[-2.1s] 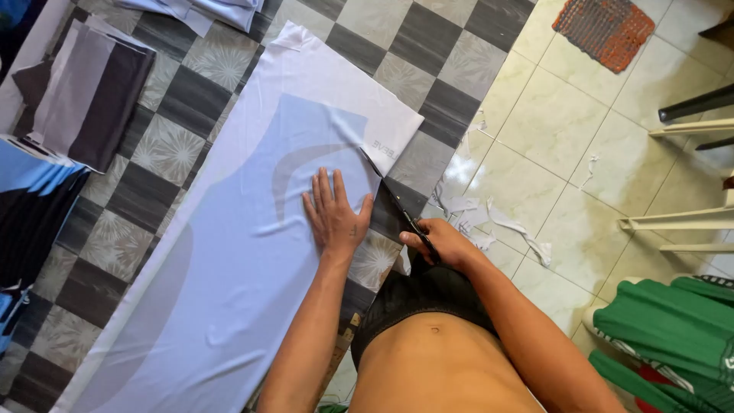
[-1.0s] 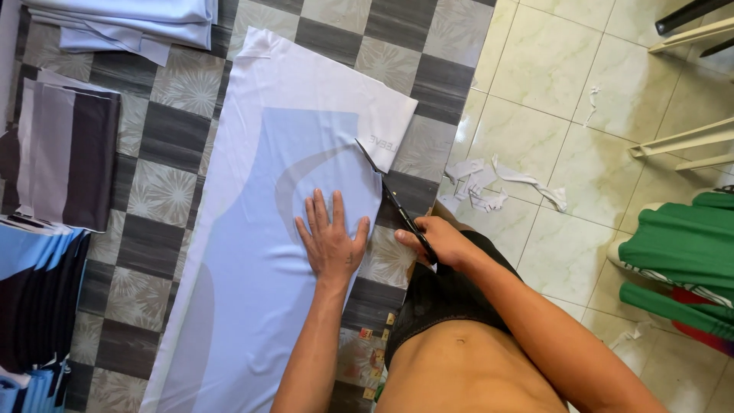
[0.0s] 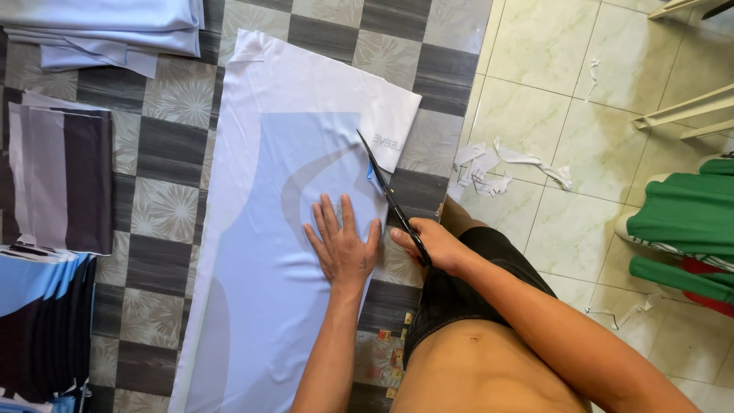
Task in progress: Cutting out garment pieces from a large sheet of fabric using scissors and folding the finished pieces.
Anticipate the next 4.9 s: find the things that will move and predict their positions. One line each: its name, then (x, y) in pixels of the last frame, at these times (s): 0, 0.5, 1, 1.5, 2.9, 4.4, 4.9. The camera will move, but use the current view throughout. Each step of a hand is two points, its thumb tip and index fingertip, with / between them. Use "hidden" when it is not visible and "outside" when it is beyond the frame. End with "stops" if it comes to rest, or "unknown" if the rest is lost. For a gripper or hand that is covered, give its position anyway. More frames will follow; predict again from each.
black scissors: (395, 204) (393, 204) (386, 198) (382, 195) (372, 193) (368, 185) (373, 181)
left hand: (378, 221)/(345, 197) (379, 222)/(345, 198) (379, 223)/(345, 198) (378, 224)/(345, 197) (343, 204)/(329, 183) (361, 176)/(339, 142) (354, 171)/(339, 145)
right hand: (389, 231)/(407, 247) (386, 228)/(403, 246) (378, 220)/(391, 239) (374, 219)/(388, 238) (360, 214)/(367, 233) (353, 208)/(369, 230) (358, 201)/(372, 225)

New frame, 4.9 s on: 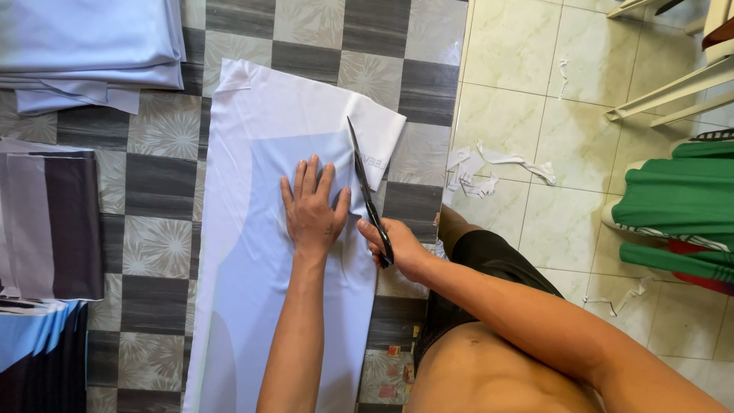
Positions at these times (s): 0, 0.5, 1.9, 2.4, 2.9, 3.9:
black scissors: (368, 197) (369, 205) (367, 202) (363, 191) (360, 179) (440, 103)
left hand: (347, 188)/(331, 165) (345, 185)/(330, 165) (349, 189)/(329, 163) (350, 190)/(330, 164) (351, 190)/(330, 164) (373, 183)/(338, 174)
right hand: (355, 219)/(371, 241) (359, 233)/(376, 254) (353, 221)/(366, 244) (350, 210)/(361, 234) (345, 198)/(365, 220) (485, 117)/(501, 103)

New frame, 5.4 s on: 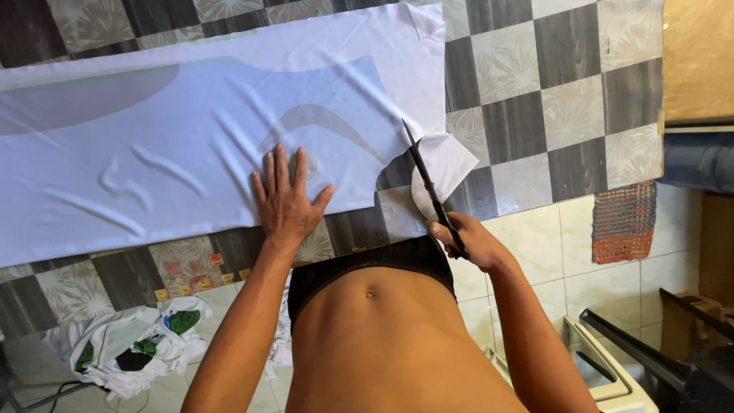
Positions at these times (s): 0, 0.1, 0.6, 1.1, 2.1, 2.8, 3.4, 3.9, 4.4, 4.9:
black scissors: (432, 193) (430, 189) (426, 185) (425, 183) (418, 164) (408, 141) (397, 117) (390, 106) (384, 92) (374, 82)
right hand: (429, 223)/(443, 237) (426, 220)/(440, 235) (420, 220)/(435, 233) (420, 214)/(433, 230) (414, 196)/(430, 212) (400, 172)/(420, 189) (391, 146)/(411, 166) (381, 137)/(405, 155) (373, 117)/(397, 139) (359, 105)/(385, 125)

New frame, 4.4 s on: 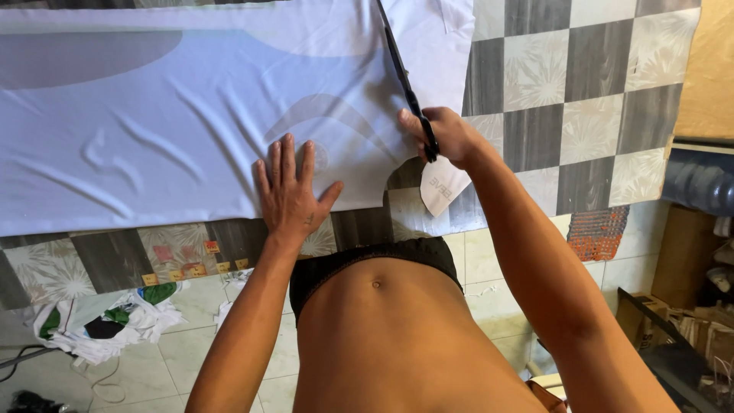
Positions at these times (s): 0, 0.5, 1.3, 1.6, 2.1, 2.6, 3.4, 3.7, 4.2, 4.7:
black scissors: (408, 86) (400, 74) (505, 294) (497, 204) (497, 122) (479, 107) (472, 105) (469, 106) (457, 106) (440, 107)
light blue printed fabric panel: (178, 115) (178, 115) (139, 152) (146, 174) (221, 168) (241, 179) stops
left hand: (342, 183)/(310, 142) (342, 182)/(310, 141) (343, 227)/(319, 182) (385, 186)/(367, 146) (386, 189)/(348, 174) (390, 189)/(350, 178) (390, 189)/(351, 179) (391, 189)/(350, 179) (398, 188)/(350, 180) (398, 188)/(349, 180)
right hand: (394, 112)/(415, 137) (381, 98)/(405, 121) (493, 335)/(491, 327) (495, 239)/(502, 236) (530, 151)/(537, 138) (513, 135)/(521, 119) (506, 135)/(516, 117) (501, 136)/(517, 119) (488, 136)/(505, 119) (472, 140)/(490, 120)

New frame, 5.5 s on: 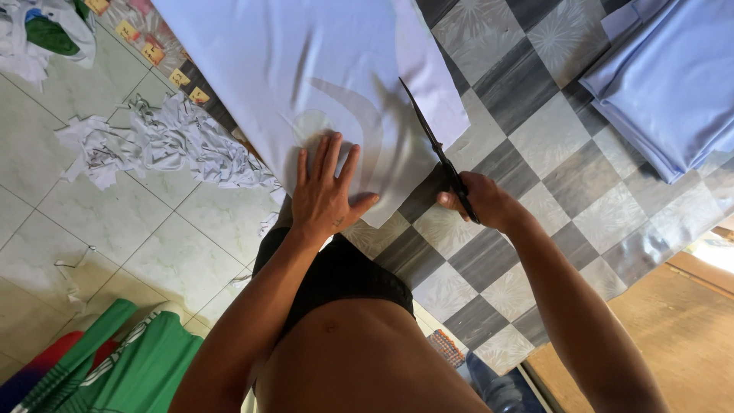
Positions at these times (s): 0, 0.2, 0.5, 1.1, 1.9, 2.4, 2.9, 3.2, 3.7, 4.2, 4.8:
black scissors: (442, 154) (439, 153) (429, 148) (409, 131) (393, 118) (383, 97) (379, 81) (382, 68) (403, 72) (470, 187) (437, 205)
light blue printed fabric panel: (292, 40) (292, 40) (292, 40) (292, 40) (292, 40) (292, 40) (292, 40) (292, 40) outside (259, 24) (268, 36)
curved white fabric offcut: hidden hidden hidden hidden hidden (430, 92) (430, 92) (430, 92) (430, 92) (423, 78) (537, 116)
left hand: (378, 192)/(357, 145) (379, 193)/(356, 145) (379, 194)/(355, 144) (377, 195)/(352, 144) (352, 198)/(344, 151) (351, 202)/(345, 154) (350, 203)/(342, 155) (350, 203)/(342, 154) (350, 200)/(345, 162) (360, 180)/(352, 137) (362, 175)/(350, 131)
right hand: (433, 199)/(453, 207) (430, 197)/(451, 207) (417, 189)/(436, 202) (391, 166)/(409, 186) (369, 138)/(382, 169) (364, 107)/(363, 147) (355, 91)/(360, 125) (357, 79)/(361, 115) (383, 91)/(387, 130) (454, 217)/(462, 230) (429, 240)/(443, 250)

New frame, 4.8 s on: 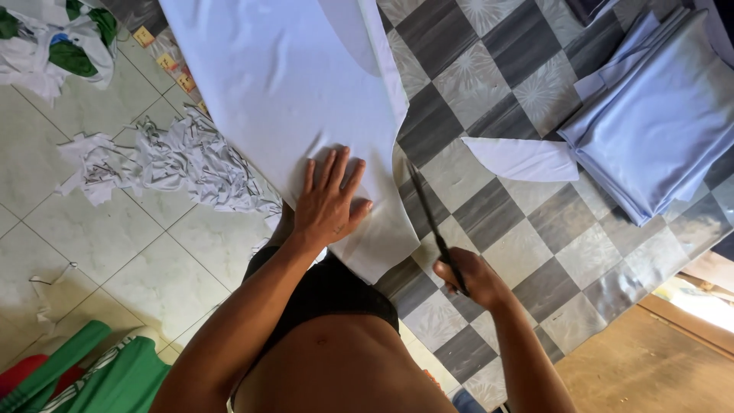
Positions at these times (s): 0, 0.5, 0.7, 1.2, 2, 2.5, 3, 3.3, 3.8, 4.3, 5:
black scissors: (437, 233) (412, 183) (411, 183) (405, 171) (399, 146) (397, 138) (391, 119) (389, 113) (383, 96) (387, 105) (400, 141)
left hand: (370, 201)/(362, 161) (372, 202)/(364, 162) (371, 204)/(363, 162) (371, 203)/(363, 163) (372, 204)/(363, 164) (371, 204)/(363, 163) (371, 204)/(363, 163) (371, 203)/(363, 161) (369, 203)/(362, 161) (368, 203)/(362, 161) outside
right hand: (429, 264)/(441, 276) (403, 213)/(420, 231) (397, 213)/(416, 230) (391, 203)/(409, 219) (386, 177)/(404, 199) (384, 169)/(404, 192) (380, 149)/(398, 175) (374, 148)/(396, 170) (370, 124)/(388, 151) (372, 133)/(392, 157) (386, 177)/(409, 186)

